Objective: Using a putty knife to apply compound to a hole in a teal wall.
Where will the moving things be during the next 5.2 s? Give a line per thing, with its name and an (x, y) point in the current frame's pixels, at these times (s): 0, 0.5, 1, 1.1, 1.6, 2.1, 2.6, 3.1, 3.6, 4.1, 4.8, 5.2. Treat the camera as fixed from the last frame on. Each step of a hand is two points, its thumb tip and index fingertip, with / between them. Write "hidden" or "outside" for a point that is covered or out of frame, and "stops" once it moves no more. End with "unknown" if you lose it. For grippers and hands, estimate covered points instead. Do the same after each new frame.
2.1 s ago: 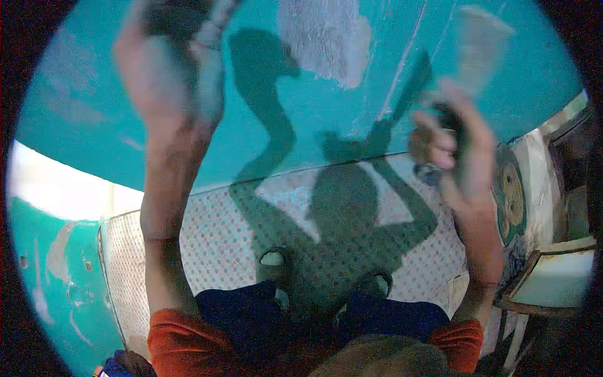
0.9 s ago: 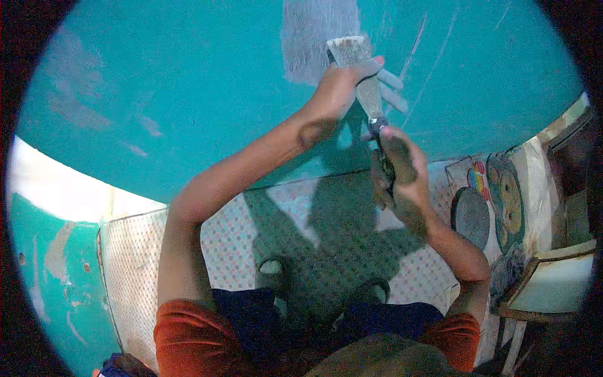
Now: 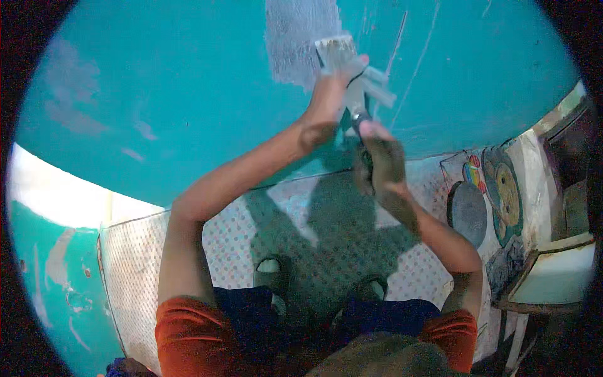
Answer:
putty knife with black handle: (356, 107) (355, 98) (357, 102) (355, 110) (357, 103) (360, 98) (361, 110) (359, 107) (359, 98) (357, 100) (356, 92) (355, 106)
right hand: (362, 128)/(354, 139) (365, 115)/(361, 138) (363, 123)/(359, 139) (361, 127)/(355, 143) (351, 145)/(353, 132) (355, 140)/(357, 124) (371, 132)/(360, 138) (363, 130)/(356, 141) (359, 125)/(355, 129) (369, 122)/(365, 137) (366, 104)/(358, 128) (366, 118)/(357, 140)

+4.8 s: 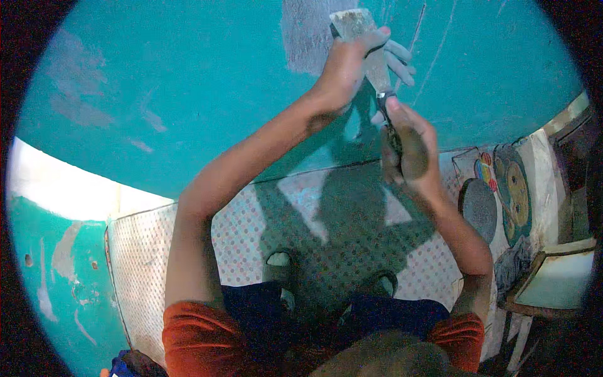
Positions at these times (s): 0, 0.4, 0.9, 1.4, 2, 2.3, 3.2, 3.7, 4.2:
putty knife with black handle: (381, 87) (379, 102) (382, 91) (379, 91) (380, 92) (373, 101) (375, 92) (375, 89) (379, 84)
left hand: (388, 34)/(403, 58) (389, 50)/(402, 74) (386, 34)/(403, 63) (387, 39)/(403, 65) (382, 34)/(401, 60) (379, 41)/(393, 63) (379, 33)/(398, 61) (379, 30)/(395, 50) (378, 26)/(396, 52)
right hand: (391, 100)/(381, 124) (390, 114)/(379, 137) (395, 102)/(384, 132) (388, 103)/(381, 131) (389, 106)/(377, 135) (379, 112)/(370, 140) (384, 101)/(376, 133) (385, 98)/(374, 131) (392, 98)/(384, 139)

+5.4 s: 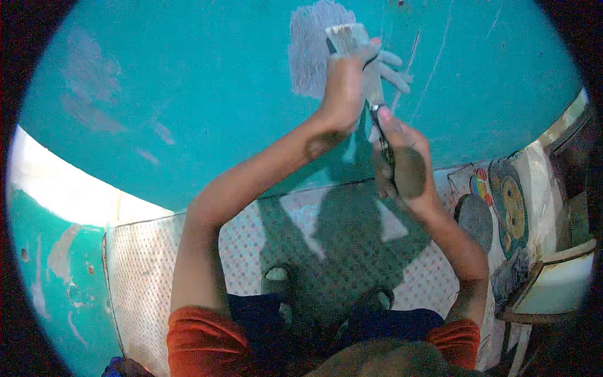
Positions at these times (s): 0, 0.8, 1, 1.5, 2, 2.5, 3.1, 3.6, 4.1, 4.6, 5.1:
putty knife with black handle: (375, 98) (375, 95) (375, 97) (372, 107) (372, 104) (373, 85) (363, 139) (385, 225) (381, 226) stops
left hand: (379, 45)/(393, 63) (376, 42)/(395, 68) (374, 42)/(393, 67) (371, 48)/(391, 71) (372, 43)/(391, 66) (367, 25)/(390, 46) (371, 103)/(375, 118) (306, 219)/(319, 205) (286, 226)/(295, 216) (292, 226)/(299, 216) (280, 226)/(288, 209)
right hand: (385, 118)/(375, 150) (383, 112)/(374, 143) (385, 106)/(376, 139) (381, 116)/(377, 149) (382, 112)/(377, 143) (383, 102)/(373, 136) (357, 160)/(358, 176) (392, 227)/(390, 218) (386, 230)/(389, 222) (388, 231)/(391, 228) (386, 237)/(392, 233)

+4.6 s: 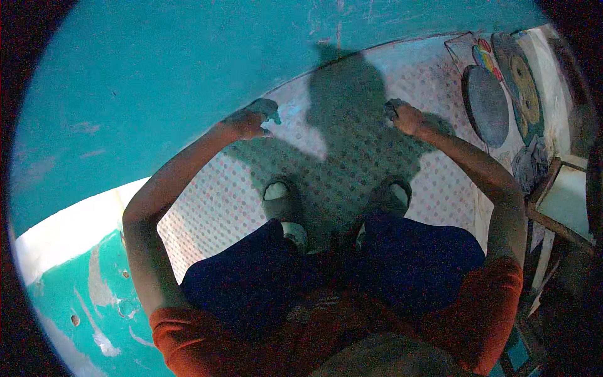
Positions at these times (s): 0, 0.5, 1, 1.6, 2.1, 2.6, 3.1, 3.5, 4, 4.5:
putty knife with black handle: (379, 107) (376, 107) (377, 91) (374, 84) (312, 92) (307, 11) outside outside outside outside
left hand: (272, 134)/(277, 120) (263, 136)/(266, 115) (275, 131)/(275, 119) (278, 133)/(284, 117) (310, 111)/(306, 66) (296, 16)/outside outside outside outside outside
right hand: (388, 112)/(391, 108) (387, 120)/(394, 113) (387, 105)/(391, 96) (379, 97)/(386, 85) (339, 108)/(335, 88) (343, 65)/(341, 27) (367, 45)/outside outside outside outside

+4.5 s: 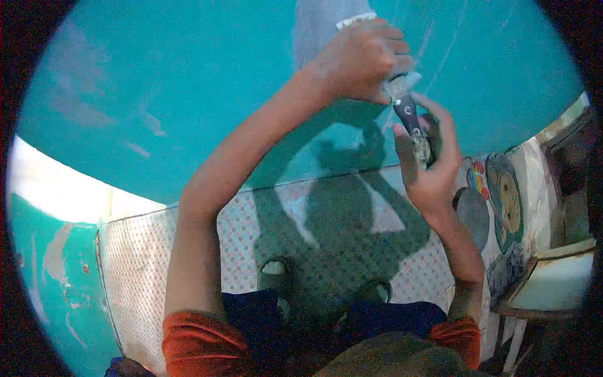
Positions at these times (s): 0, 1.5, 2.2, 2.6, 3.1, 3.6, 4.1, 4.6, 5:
putty knife with black handle: (394, 85) (358, 218) (347, 208) (349, 210) (397, 179) (403, 124) (391, 109) (393, 94) (389, 103)
left hand: (391, 87)/(395, 69) (341, 24)/outside (357, 34)/(360, 2) (368, 31)/(381, 6) (376, 30)/(383, 14) (363, 23)/outside (345, 73)/(338, 69) (371, 34)/(380, 44) (375, 40)/(383, 52)
right hand: (397, 127)/(412, 103) (380, 237)/(366, 226) (352, 223)/(355, 214) (351, 218)/(351, 207) (402, 202)/(403, 193) (410, 156)/(414, 134) (398, 142)/(403, 120) (398, 131)/(402, 110) (394, 137)/(400, 121)

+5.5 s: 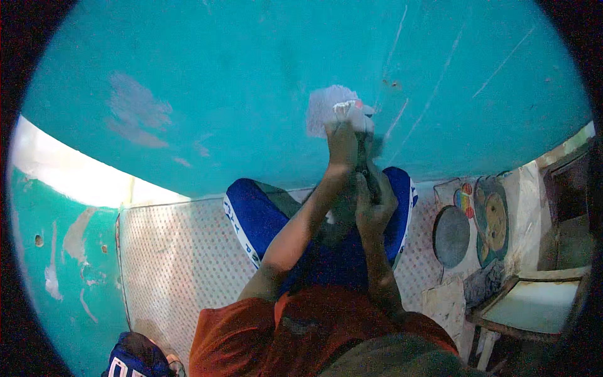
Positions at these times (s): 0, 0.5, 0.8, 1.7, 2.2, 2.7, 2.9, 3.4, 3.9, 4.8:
putty knife with black handle: (361, 151) (358, 156) (360, 156) (357, 152) (359, 148) (358, 156) (358, 143) (348, 152) (348, 161) (355, 154)
left hand: (360, 112)/(364, 112) (347, 110)/(358, 115) (348, 115)/(360, 114) (351, 105)/(354, 108) (354, 104)/(358, 107) (353, 105)/(356, 110) (349, 90)/(363, 100) (336, 113)/(346, 114) (345, 125)/(346, 124) (351, 101)/(359, 112)
right hand: (359, 177)/(367, 163) (356, 177)/(364, 165) (358, 177)/(366, 165) (357, 176)/(366, 165) (359, 171)/(368, 158) (357, 175)/(365, 163) (356, 167)/(365, 153) (345, 174)/(353, 163) (348, 188)/(358, 178) (360, 179)/(360, 167)

